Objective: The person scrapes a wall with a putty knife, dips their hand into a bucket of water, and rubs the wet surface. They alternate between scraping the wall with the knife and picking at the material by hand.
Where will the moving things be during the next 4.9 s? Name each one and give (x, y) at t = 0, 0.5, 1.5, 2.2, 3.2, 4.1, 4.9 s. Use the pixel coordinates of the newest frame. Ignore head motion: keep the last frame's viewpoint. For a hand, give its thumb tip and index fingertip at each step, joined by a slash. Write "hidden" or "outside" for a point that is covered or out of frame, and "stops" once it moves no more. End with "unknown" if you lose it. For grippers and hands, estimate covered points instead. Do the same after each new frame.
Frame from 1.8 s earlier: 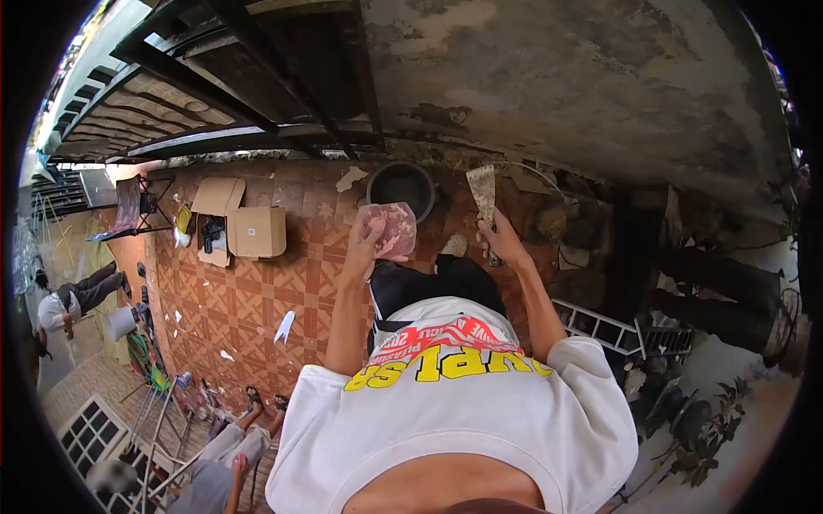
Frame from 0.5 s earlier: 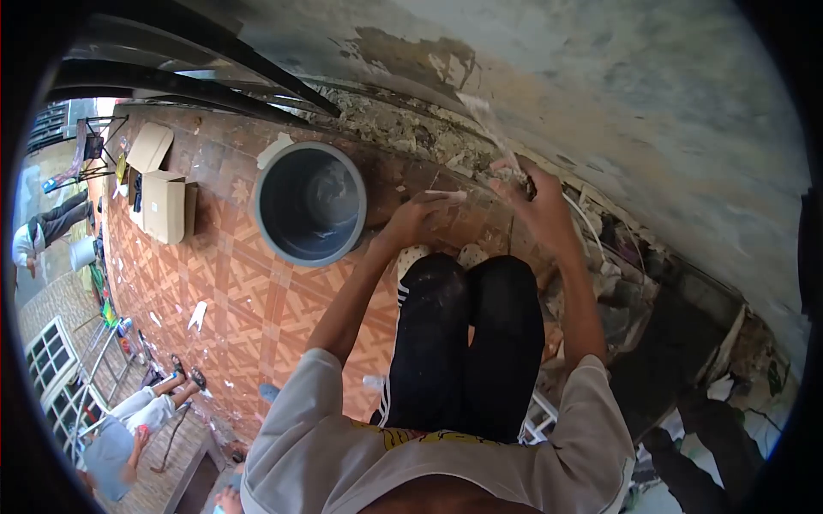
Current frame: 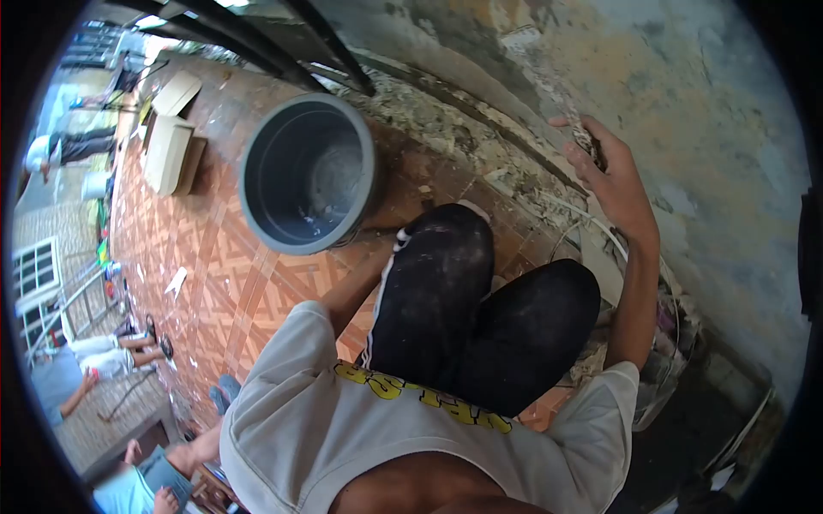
metal putty knife: (557, 96) (571, 57) (510, 82) (450, 54) (459, 70) (483, 68) (477, 61)
left hand: (441, 240)/(452, 223) (343, 176)/(344, 185) (435, 113)/(444, 109) (510, 211)/(514, 200) (510, 221)/(513, 203) (504, 211)/(504, 199) (480, 204)/(477, 185)
right hand: (566, 144)/(559, 128) (576, 103)/(579, 92) (538, 86)/(534, 69) (467, 68)/(473, 74) (471, 86)/(474, 89) (503, 71)/(504, 63) (469, 43)/(477, 56)

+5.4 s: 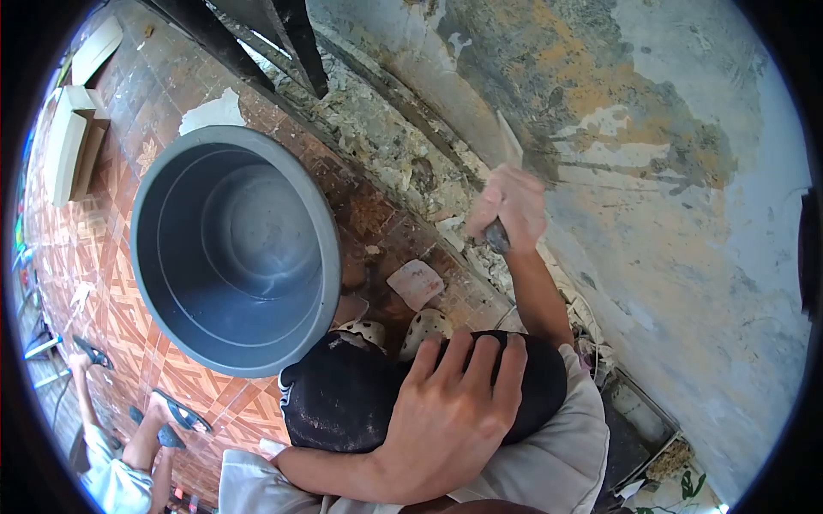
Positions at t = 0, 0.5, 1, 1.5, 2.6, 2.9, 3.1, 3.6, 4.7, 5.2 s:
metal putty knife: (508, 173) (496, 198) (513, 199) (488, 192) (474, 166) (471, 184) (468, 174) (479, 174) (485, 171) (486, 156)
left hand: (507, 371)/(511, 338) (517, 291)/(535, 241) (437, 189)/(451, 171) (426, 194)/(440, 180) (421, 196)/(430, 182) (420, 194)/(428, 179) (417, 196)/(426, 182) (420, 190)/(425, 178) (405, 199)/(409, 185) (406, 204)/(411, 188)
right hand: (477, 180)/(496, 200) (478, 190)/(492, 210) (488, 167)/(499, 197) (480, 163)/(488, 195) (468, 128)/(476, 160) (476, 136)/(478, 164) (466, 135)/(469, 159) (473, 126)/(482, 157) (484, 139)/(486, 159) (473, 121)/(476, 133)

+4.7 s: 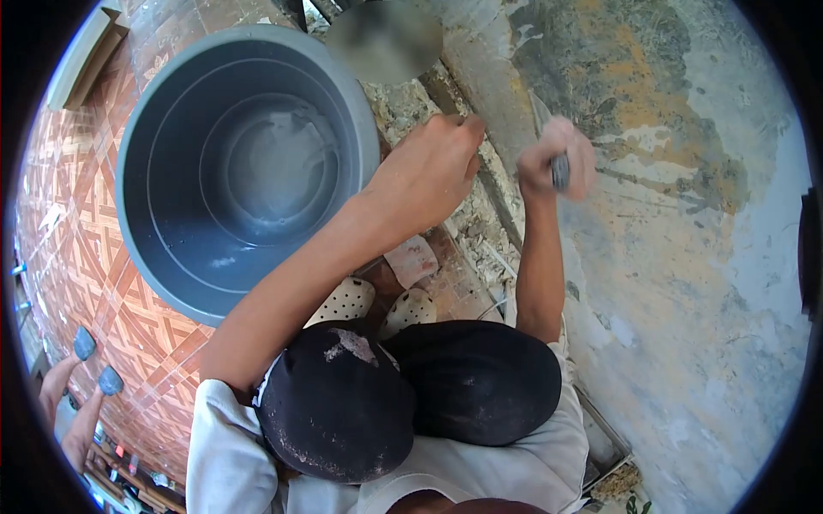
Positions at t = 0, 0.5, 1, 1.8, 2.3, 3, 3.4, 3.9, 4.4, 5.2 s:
metal putty knife: (550, 148) (545, 137) (576, 132) (528, 146) (549, 112) (533, 118) (527, 131) (580, 184) (592, 226) (579, 114)
left hand: (461, 155)/(467, 144) (461, 160)/(468, 147) (461, 159)/(469, 147) (454, 160)/(462, 149) (458, 158)/(467, 144) (461, 160)/(470, 145) (459, 149)/(468, 139) (489, 140)/(512, 121) (595, 224)/(609, 204) (605, 96)/(571, 113)
right hand: (559, 119)/(553, 138) (543, 102)/(540, 114) (565, 100)/(567, 115) (540, 118)/(531, 144) (552, 76)/(544, 109) (542, 95)/(531, 110) (515, 87)/(518, 97) (570, 181)/(578, 170) (582, 256)/(617, 244) (534, 139)/(564, 135)

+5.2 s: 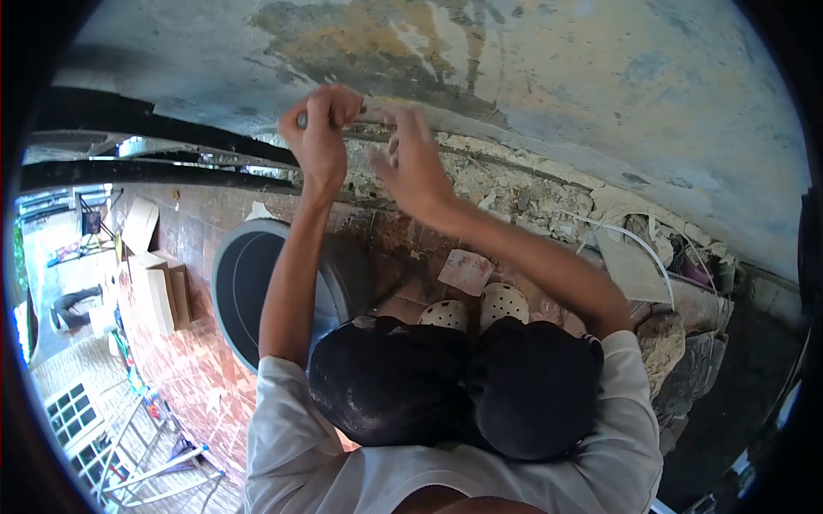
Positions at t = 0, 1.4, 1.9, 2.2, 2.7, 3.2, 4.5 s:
metal putty knife: (337, 114) (398, 142) (399, 138) (394, 131) (379, 130) (368, 135) (392, 136)
left hand: (326, 88)/(339, 118) (389, 186)/(344, 162) (405, 170)/(382, 147) (393, 150)/(381, 132) (374, 124)/(376, 118) (361, 124)/(365, 114) (376, 143)/(373, 132)
right hand: (372, 143)/(384, 114) (396, 147)/(385, 158) (390, 134)/(390, 145) (390, 125)/(379, 136) (374, 124)/(365, 129) (371, 119)/(358, 125) (382, 125)/(374, 129)

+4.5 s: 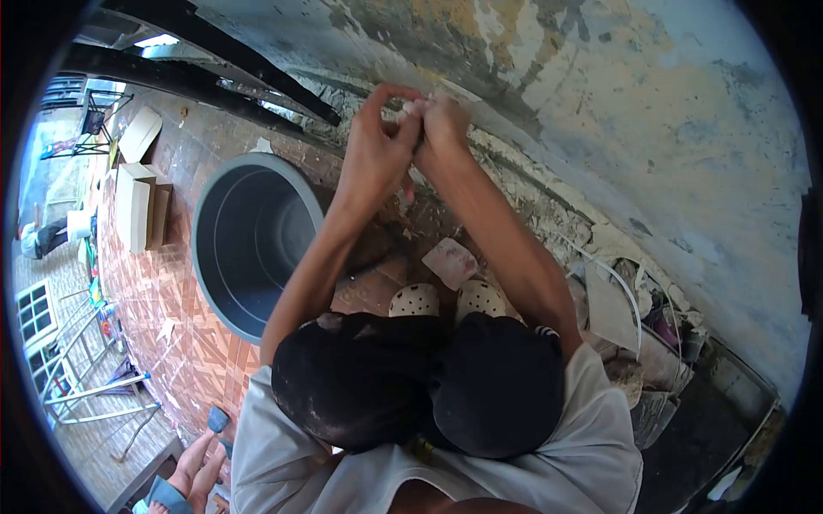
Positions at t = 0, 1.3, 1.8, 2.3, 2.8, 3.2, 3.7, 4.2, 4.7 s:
metal putty knife: (435, 111) (419, 116) (473, 152) (473, 163) (459, 157) (429, 126) (414, 119) (422, 115) (437, 118)
left hand: (421, 112)/(419, 100) (388, 117)/(382, 102) (299, 220)/(305, 234) (280, 143)/(285, 166) (347, 84)/(359, 76) (418, 120)/(428, 139) (410, 89)/(421, 95) (418, 94)/(427, 102) (406, 111)/(413, 116)
right hand: (425, 98)/(417, 99) (408, 103)/(407, 104) (465, 143)/(465, 151) (467, 157)/(468, 163) (455, 151)/(455, 157) (425, 123)/(412, 124) (418, 95)/(412, 95) (425, 93)/(418, 93) (433, 112)/(432, 122)

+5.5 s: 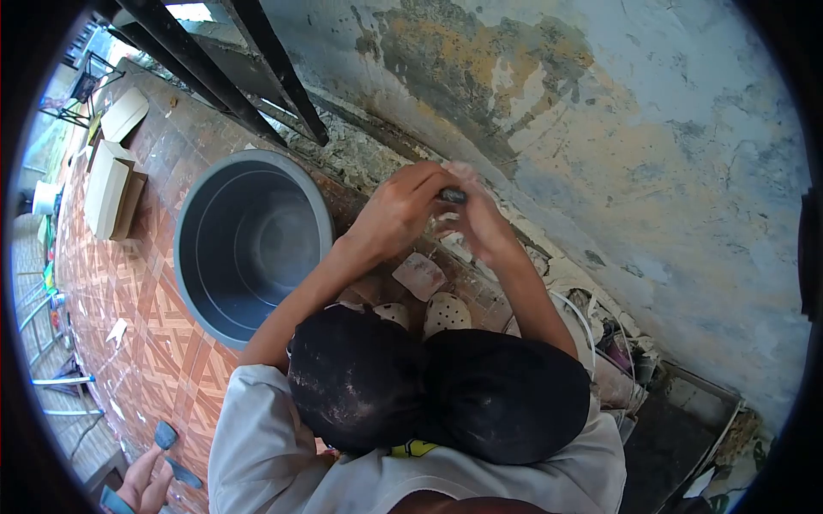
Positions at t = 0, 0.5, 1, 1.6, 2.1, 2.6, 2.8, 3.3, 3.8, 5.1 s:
metal putty knife: (453, 194) (465, 118) (439, 106) (428, 125) (419, 129) (413, 125) (411, 126) (410, 122) (403, 117) (472, 176)
left hand: (434, 204)/(455, 180) (430, 146)/(420, 118) (436, 105)/(471, 113) (440, 131)/(445, 126) (422, 135)/(428, 128) (421, 129)/(431, 123) (414, 127)/(427, 123) (416, 122)/(431, 118) (410, 118)/(430, 117) (487, 193)/(492, 207)
right hand: (456, 177)/(442, 174) (460, 126)/(455, 104) (439, 93)/(443, 98) (425, 137)/(434, 149) (412, 160)/(424, 162) (403, 152)/(415, 158) (398, 151)/(411, 159) (400, 152)/(413, 157) (399, 147)/(407, 154) (475, 216)/(481, 202)

